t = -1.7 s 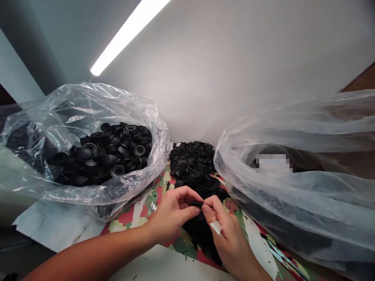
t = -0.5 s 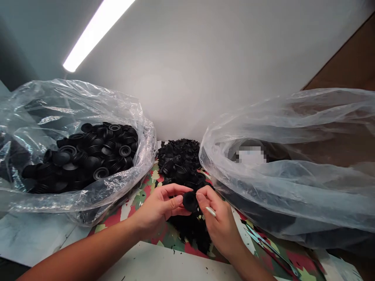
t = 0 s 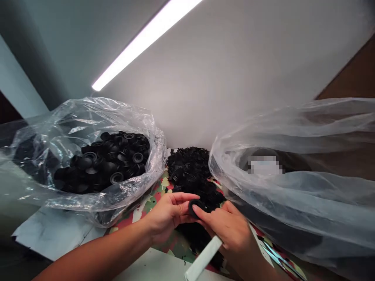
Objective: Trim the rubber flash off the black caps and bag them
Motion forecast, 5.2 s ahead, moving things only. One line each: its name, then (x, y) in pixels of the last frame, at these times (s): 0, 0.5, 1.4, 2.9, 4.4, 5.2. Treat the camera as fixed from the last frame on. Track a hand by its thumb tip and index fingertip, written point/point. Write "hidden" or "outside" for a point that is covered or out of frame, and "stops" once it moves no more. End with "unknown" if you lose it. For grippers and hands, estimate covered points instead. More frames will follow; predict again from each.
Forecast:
white-handled trimming knife: (204, 258) (207, 262) (202, 243) (252, 244) (208, 246) (242, 264)
black rubber cap: (196, 208) (195, 212) (197, 206) (179, 186) (197, 218) (189, 206)
left hand: (196, 206)/(197, 199) (197, 210)/(196, 202) (199, 201)/(197, 198) (179, 184)/(174, 176) (205, 225)/(196, 209) (187, 204)/(183, 194)
right hand: (203, 215)/(193, 208) (202, 219)/(195, 222) (198, 216)/(195, 210) (232, 201)/(226, 202) (206, 222)/(209, 232) (218, 217)/(219, 223)

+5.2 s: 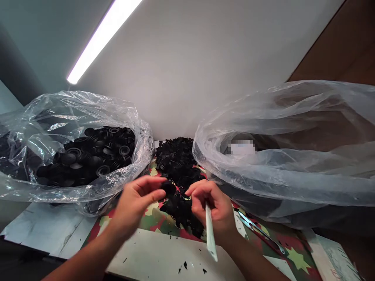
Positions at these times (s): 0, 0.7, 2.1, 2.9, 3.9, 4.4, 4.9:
white-handled trimming knife: (210, 229) (228, 187) (176, 222) (172, 134) (201, 170) (191, 192) (220, 187)
heap of black rubber scraps: (183, 212) (183, 212) (176, 197) (174, 149) stops
left hand: (165, 187)/(163, 180) (160, 179)/(159, 185) (163, 186)/(172, 182) (164, 178)/(170, 179) (181, 183)/(182, 188) (174, 180)/(173, 170) (174, 176)/(172, 170)
right hand: (193, 195)/(193, 199) (209, 177)/(202, 194) (182, 216)/(172, 202) (168, 137)/(172, 131) (191, 172)/(194, 178) (178, 184)/(178, 196) (217, 171)/(191, 182)

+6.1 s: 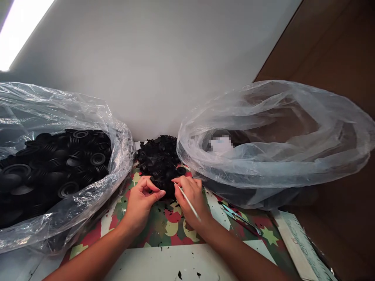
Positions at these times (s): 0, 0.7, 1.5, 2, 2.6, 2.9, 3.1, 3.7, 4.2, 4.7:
white-handled trimming knife: (188, 202) (200, 197) (189, 198) (185, 205) (183, 192) (187, 188) (191, 190) (188, 196) (187, 197) (187, 193)
black rubber cap: (162, 186) (152, 185) (158, 189) (160, 188) (146, 190) (151, 219) stops
left hand: (166, 192)/(155, 195) (152, 179)/(152, 179) (165, 188)/(158, 188) (166, 190)/(160, 191) (147, 178)/(147, 179) (157, 185)/(148, 185) (157, 182)/(153, 186) (157, 185)/(149, 178) (162, 186)/(150, 181) (163, 193)/(154, 182)
right hand: (177, 186)/(170, 188) (177, 183)/(178, 192) (170, 185)/(171, 193) (170, 186)/(164, 188) (178, 178)/(173, 183) (182, 175)/(177, 179) (180, 176)/(175, 178) (168, 186)/(169, 194) (168, 186)/(167, 193) (167, 183)/(167, 190)

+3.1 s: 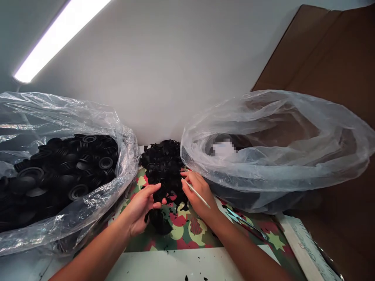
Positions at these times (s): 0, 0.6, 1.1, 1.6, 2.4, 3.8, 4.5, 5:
white-handled trimming knife: (196, 193) (193, 198) (192, 199) (192, 195) (186, 204) (189, 200) (187, 211) (183, 213)
left hand: (162, 185)/(158, 188) (163, 188)/(155, 181) (168, 188)/(156, 184) (169, 195)/(159, 184) (166, 190)/(155, 182) (163, 180)/(155, 189) (167, 191)/(163, 186) (164, 186)/(157, 183)
right hand: (185, 179)/(180, 181) (174, 188)/(175, 196) (173, 189)/(173, 196) (173, 186)/(172, 193) (175, 188)/(171, 194) (171, 189)/(169, 194) (172, 190)/(167, 193) (176, 188)/(168, 190)

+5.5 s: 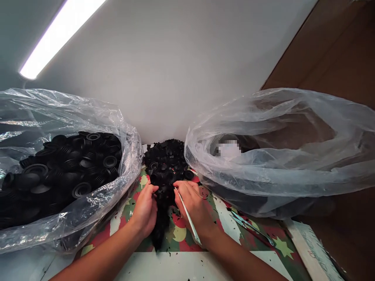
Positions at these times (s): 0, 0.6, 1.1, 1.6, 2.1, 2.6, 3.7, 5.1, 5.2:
white-handled trimming knife: (187, 215) (194, 203) (202, 201) (197, 212) (201, 193) (183, 201) (205, 217) (186, 220) (187, 222)
bunch of black rubber caps: (164, 197) (161, 191) (167, 189) (164, 190) (147, 179) (148, 176) hidden hidden hidden
black rubber cap: hidden hidden hidden hidden hidden hidden (163, 188) (160, 195) (161, 196)
left hand: (159, 187)/(156, 187) (153, 173)/(153, 198) (172, 187)/(169, 181) (172, 189)/(167, 181) (152, 174)/(152, 172) (153, 173)/(149, 170) (162, 179)/(167, 176) (172, 202)/(168, 204) (173, 202)/(169, 204)
right hand: (178, 190)/(170, 193) (181, 186)/(175, 187) (179, 185)/(179, 193) (177, 189)/(171, 191) (192, 178)/(188, 183) (173, 178)/(170, 180) (186, 183)/(174, 173) (165, 194)/(176, 207) (168, 193)/(178, 208)

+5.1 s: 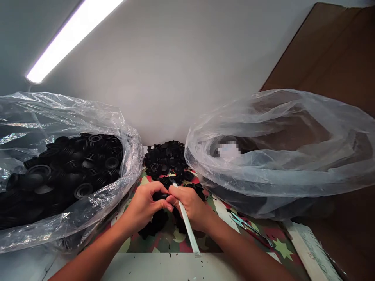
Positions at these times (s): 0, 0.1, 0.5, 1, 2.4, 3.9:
white-handled trimming knife: (186, 220) (188, 222) (181, 226) (178, 237) (186, 215) (175, 237)
black rubber cap: (161, 196) (162, 196) (167, 203) (160, 202) (166, 192) (163, 201)
left hand: (173, 203)/(169, 204) (174, 202)/(169, 205) (177, 190)/(166, 204) (163, 176)/(163, 184) (170, 198)/(174, 191) (168, 183)/(159, 194)
right hand: (166, 194)/(177, 208) (169, 193)/(179, 209) (171, 198)/(176, 214) (169, 205)/(174, 224) (165, 205)/(174, 194) (166, 205)/(172, 220)

